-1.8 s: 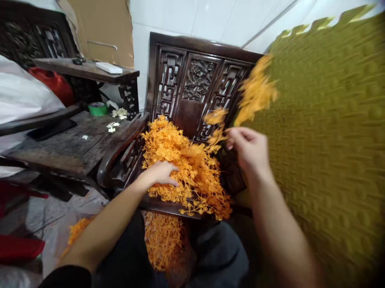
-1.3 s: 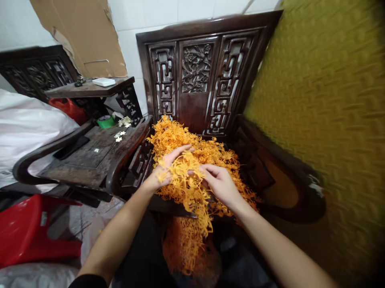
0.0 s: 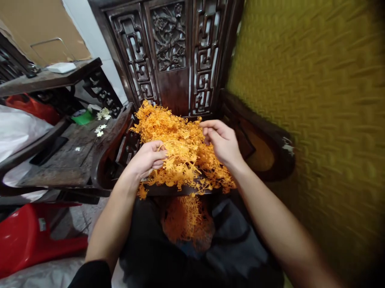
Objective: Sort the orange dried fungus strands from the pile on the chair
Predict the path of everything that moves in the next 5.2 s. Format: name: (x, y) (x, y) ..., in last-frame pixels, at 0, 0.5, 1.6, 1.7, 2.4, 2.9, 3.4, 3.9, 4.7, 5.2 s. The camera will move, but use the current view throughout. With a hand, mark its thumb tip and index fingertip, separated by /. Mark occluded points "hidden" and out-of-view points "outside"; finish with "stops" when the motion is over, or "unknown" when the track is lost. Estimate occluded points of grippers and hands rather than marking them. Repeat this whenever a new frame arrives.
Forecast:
orange branching sprig: (177, 160) (171, 162) (172, 155) (174, 156) (156, 155) (147, 138) (166, 158) (168, 154) (169, 151) (153, 142)
left hand: (172, 156)/(161, 152) (162, 156)/(150, 155) (169, 149)/(158, 147) (171, 149)/(161, 147) (154, 145)/(145, 143) (139, 133)/(128, 136) (161, 137)/(151, 139) (161, 132)/(151, 139) (169, 139)/(158, 143) (153, 127)/(144, 135)
right hand: (208, 126)/(203, 130) (227, 116)/(219, 125) (202, 139)/(195, 132) (200, 139)/(192, 138) (232, 117)/(229, 123) (183, 148)/(194, 154) (178, 143)/(179, 154) (180, 142)/(181, 151) (174, 145)/(178, 159) (171, 155)/(181, 165)

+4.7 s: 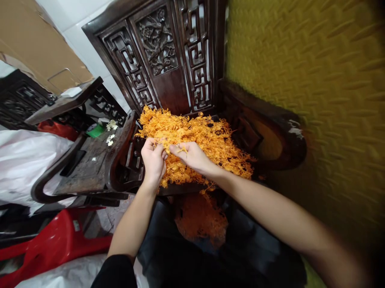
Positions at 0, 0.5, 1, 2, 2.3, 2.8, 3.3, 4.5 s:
orange branching sprig: (167, 152) (151, 145) (134, 141) (165, 149) (165, 148) (166, 152) (170, 155) (174, 159)
left hand: (165, 140)/(156, 146) (150, 132)/(144, 140) (139, 135)/(132, 141) (159, 139)/(153, 143) (158, 134)/(155, 139) (154, 140)/(148, 144) (167, 149)/(159, 148) (178, 151)/(166, 152)
right hand: (170, 146)/(177, 158) (168, 155)/(180, 163) (192, 146)/(198, 154) (184, 140)/(192, 150) (190, 136)/(196, 149) (206, 125)/(214, 130) (191, 136)/(197, 135) (179, 139)/(180, 145)

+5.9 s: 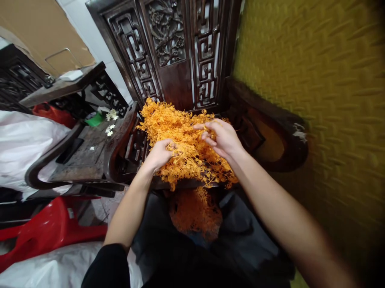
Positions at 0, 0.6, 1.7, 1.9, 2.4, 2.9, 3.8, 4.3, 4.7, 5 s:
orange branching sprig: (179, 156) (172, 155) (182, 159) (183, 158) (187, 159) (191, 166) (186, 156) (186, 153) (183, 155) (182, 152)
left hand: (181, 154)/(172, 151) (169, 147)/(168, 146) unknown
right hand: (205, 124)/(211, 125) (175, 159)/(175, 139) (205, 122)/(206, 128) (189, 138)/(187, 136) (187, 139)/(185, 137) (194, 130)/(194, 137) (186, 134)/(187, 141) (205, 130)/(201, 128) (188, 135)/(191, 139) (211, 125)/(215, 124)

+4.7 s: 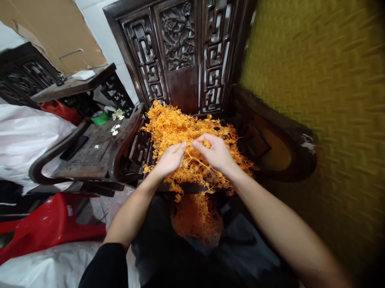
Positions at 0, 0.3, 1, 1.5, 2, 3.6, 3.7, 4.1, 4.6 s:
orange branching sprig: (189, 158) (188, 156) (189, 156) (189, 168) (193, 160) (159, 145) (160, 145) (179, 148) (167, 134)
left hand: (189, 142)/(183, 158) (187, 143)/(181, 147) (193, 152)/(182, 145) (193, 149)/(185, 147) (197, 155)/(191, 150) (161, 132)/(147, 112) (164, 132)/(151, 113) (175, 143)/(162, 122) (167, 134)/(168, 137)
right hand: (196, 139)/(199, 143) (219, 130)/(223, 130) (188, 150)/(186, 147) (190, 147)/(193, 147) (198, 140)/(200, 143) (191, 157)/(193, 160) (184, 163)/(189, 165) (192, 145)/(201, 154) (211, 125)/(204, 134)

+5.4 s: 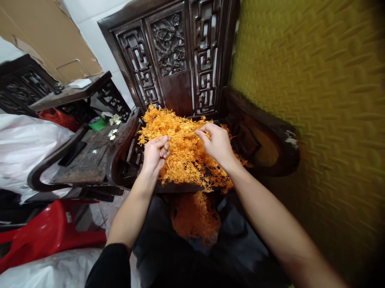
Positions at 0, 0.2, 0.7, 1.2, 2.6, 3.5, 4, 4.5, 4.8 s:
orange branching sprig: (171, 140) (135, 131) (167, 136) (179, 148) (180, 148) (150, 141) (155, 147) (156, 140) (156, 148)
left hand: (167, 135)/(168, 138) (147, 132)/(148, 134) (175, 137)/(169, 140) (185, 154)/(180, 149) (184, 144)/(181, 147) (167, 132)/(162, 133) (174, 143)/(172, 142) (177, 155)/(172, 157) (168, 151)/(165, 149)
right hand: (200, 129)/(201, 133) (224, 120)/(223, 125) (184, 146)/(185, 148) (186, 150)/(190, 153) (179, 150)/(182, 155) (179, 165)/(184, 166) (186, 144)/(186, 139) (203, 120)/(207, 131) (205, 127)/(204, 126)

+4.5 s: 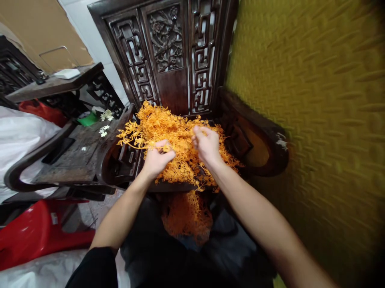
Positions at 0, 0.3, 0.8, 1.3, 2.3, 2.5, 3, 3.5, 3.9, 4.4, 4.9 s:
orange branching sprig: (150, 140) (150, 148) (148, 146) (160, 149) (159, 152) (165, 154) (168, 156) (184, 177) (185, 160) (169, 152) (178, 156)
left hand: (172, 155)/(167, 158) (162, 151)/(159, 149) (164, 153)/(162, 151) (170, 160)/(168, 162) (173, 160)/(173, 158) (176, 160)/(177, 160) (183, 164)/(178, 170) (188, 165)/(187, 176) (181, 150)/(179, 156) (154, 130)/(154, 135) (169, 141)/(169, 145)
right hand: (199, 121)/(202, 132) (200, 128)/(199, 127) (192, 138)/(189, 134) (177, 146)/(182, 149) (199, 133)/(208, 135) (190, 140)/(195, 138) (183, 143)/(187, 147) (184, 144)/(185, 147) (181, 148)/(183, 152) (182, 151)/(182, 154) (180, 146)/(180, 146)

